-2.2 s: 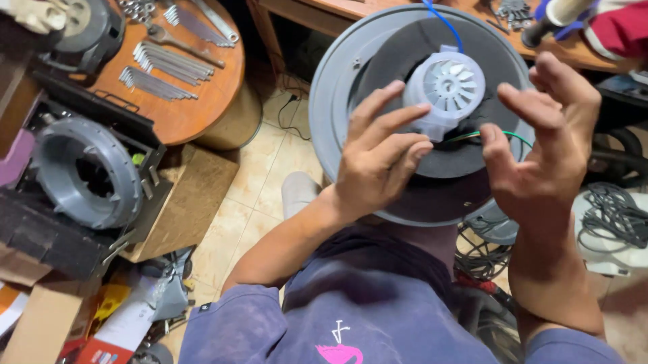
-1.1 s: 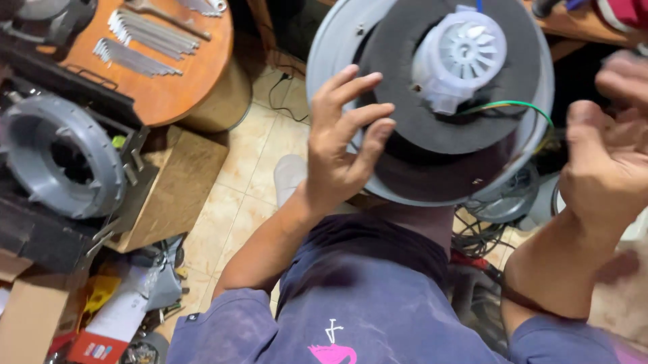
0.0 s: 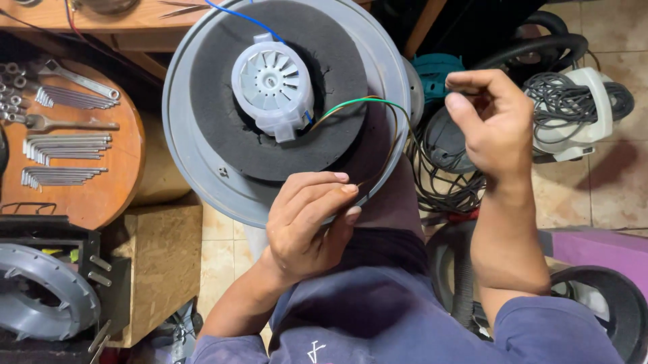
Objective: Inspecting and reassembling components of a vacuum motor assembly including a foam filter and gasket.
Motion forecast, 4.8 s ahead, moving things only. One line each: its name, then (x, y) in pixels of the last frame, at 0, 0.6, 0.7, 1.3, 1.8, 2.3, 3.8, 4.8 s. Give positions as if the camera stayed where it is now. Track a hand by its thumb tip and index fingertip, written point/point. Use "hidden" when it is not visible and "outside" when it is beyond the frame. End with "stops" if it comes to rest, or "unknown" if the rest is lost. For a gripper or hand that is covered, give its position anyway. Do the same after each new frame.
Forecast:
dark gray rubber gasket ring with holes: hidden (458, 56) (507, 20) (110, 212) (152, 212) (217, 211) (187, 233) (174, 248)
left hand: (358, 207)/(356, 193) (326, 207)/(320, 194) (324, 203)/(316, 191) (93, 248)/(78, 214) (117, 231)/(128, 216) (182, 217)/(179, 213) (194, 208)/(184, 205) (213, 221)/(208, 223)
right hand: (447, 104)/(446, 85) (498, 75)/(503, 64) (554, 60)/(569, 39) (212, 231)/(218, 194) (218, 210)/(196, 196) (230, 192)/(231, 158) (219, 229)/(201, 197) (197, 190)/(196, 191)

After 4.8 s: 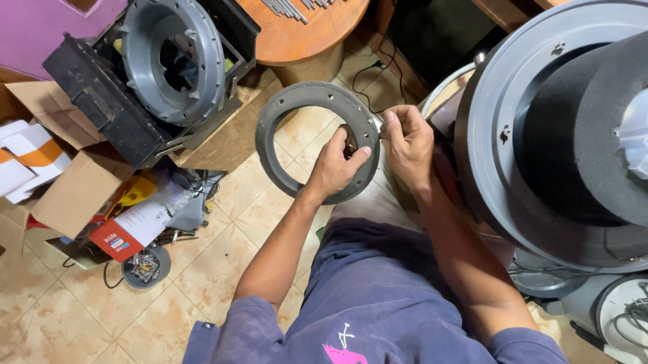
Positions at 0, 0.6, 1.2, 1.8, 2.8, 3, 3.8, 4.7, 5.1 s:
dark gray rubber gasket ring with holes: (317, 143) (322, 145) (318, 141) (327, 142) (337, 142) (337, 141) (327, 147) (339, 153) (341, 152)
left hand: (370, 151)/(358, 148) (373, 137)/(366, 132) (380, 149)/(365, 150) (382, 162)/(372, 159) (385, 149)/(376, 152) (385, 153)/(375, 153) (369, 121)/(364, 122) (388, 161)/(374, 168) (386, 164)/(369, 169)
right hand: (384, 117)/(379, 117) (387, 118)/(380, 124) (379, 123)/(378, 129) (380, 121)/(383, 119) (384, 120)/(381, 126) (379, 124)/(384, 116) (394, 122)/(382, 138) (399, 116)/(390, 128) (406, 114)/(392, 129)

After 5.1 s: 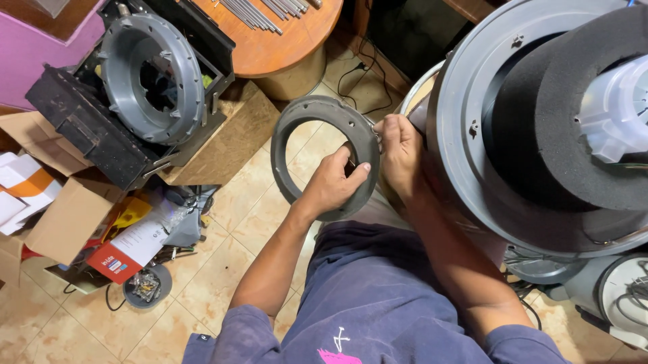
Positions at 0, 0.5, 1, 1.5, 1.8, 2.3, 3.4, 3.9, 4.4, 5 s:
dark gray rubber gasket ring with holes: (325, 158) (311, 158) (308, 157) (302, 157) (303, 157) (300, 157) (305, 145) (314, 133) (294, 134) (301, 147)
left hand: (370, 167)/(354, 173) (358, 158)/(349, 162) (349, 160)/(338, 163) (346, 159)/(336, 164) (345, 160)/(335, 163) (343, 159)/(334, 161) (346, 156)/(335, 153) (350, 158)/(341, 153) (346, 136)/(334, 143) (346, 162)/(332, 157)
right hand: (386, 116)/(374, 131) (373, 125)/(372, 116) (352, 148)/(361, 119) (344, 157)/(368, 112) (348, 154)/(362, 120) (344, 161)/(364, 120) (352, 155)/(368, 115) (345, 154)/(369, 104) (348, 151)/(358, 130) (352, 155)/(353, 129)

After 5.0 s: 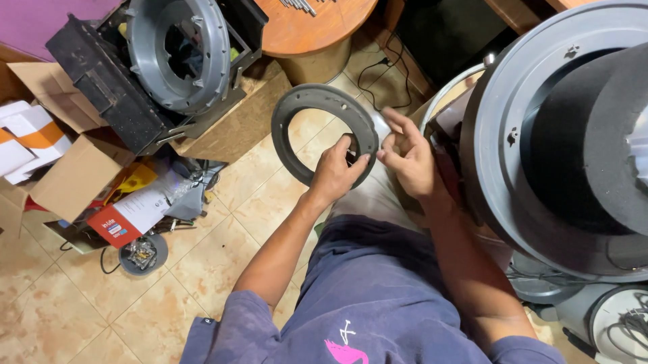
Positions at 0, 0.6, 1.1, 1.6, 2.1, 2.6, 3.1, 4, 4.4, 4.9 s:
dark gray rubber gasket ring with holes: (324, 138) (332, 143) (320, 144) (324, 148) (353, 154) (338, 162) (342, 162) (344, 160) (343, 157) (330, 152)
left hand: (368, 158)/(354, 151) (376, 172)/(364, 165) (363, 141)/(353, 142) (363, 144)/(354, 147) (375, 150)/(371, 160) (376, 160)/(370, 164) (380, 162)/(370, 167) (376, 158)/(368, 161) (368, 135)/(366, 140) (370, 147)/(360, 151)
right hand: (376, 152)/(381, 125) (366, 153)/(377, 125) (374, 152)/(384, 121) (372, 158)/(388, 123) (366, 151)/(375, 140) (375, 140)/(384, 138) (390, 130)/(387, 143) (378, 142)/(383, 134) (385, 139)/(380, 139) (378, 149)/(404, 118)

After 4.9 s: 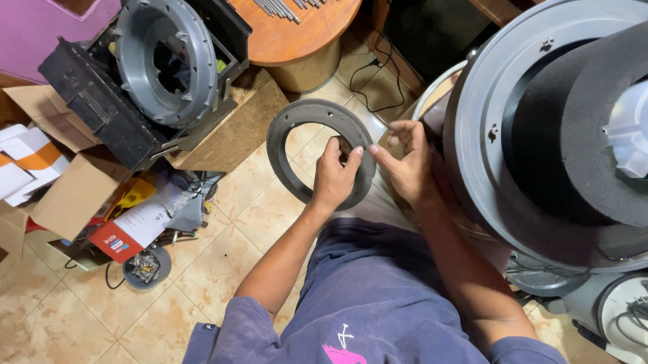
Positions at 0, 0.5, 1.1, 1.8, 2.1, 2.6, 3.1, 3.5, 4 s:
left hand: (361, 148)/(351, 152) (363, 152)/(355, 153) (366, 152)/(357, 156) (364, 153)/(353, 154) (364, 153)/(354, 152) (352, 135)/(344, 145) (346, 141)/(340, 137) (332, 137)/(325, 127) (321, 136)/(311, 127)
right hand: (368, 149)/(393, 117) (364, 153)/(385, 107) (385, 132)/(384, 142) (362, 156)/(386, 112) (365, 153)/(390, 106) (376, 146)/(376, 129) (396, 139)/(379, 147) (381, 143)/(375, 137) (370, 152)/(380, 124)

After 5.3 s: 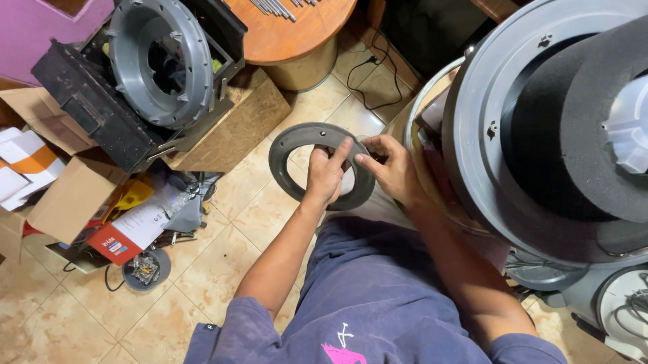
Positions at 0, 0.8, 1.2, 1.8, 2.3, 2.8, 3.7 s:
dark gray rubber gasket ring with holes: (322, 166) (322, 160) (325, 149) (344, 133) (340, 127) (307, 137) (316, 148)
left hand: (346, 141)/(342, 134) (334, 131)/(329, 127) (361, 152)/(355, 140) (361, 166)/(363, 156) (361, 175)/(365, 165) (345, 141)/(339, 131) (352, 161)/(345, 148)
right hand: (356, 159)/(362, 141) (356, 166)/(361, 137) (366, 146)/(369, 133) (367, 139)/(367, 130) (364, 140)/(366, 134) (357, 161)/(365, 147) (361, 159)/(365, 137)

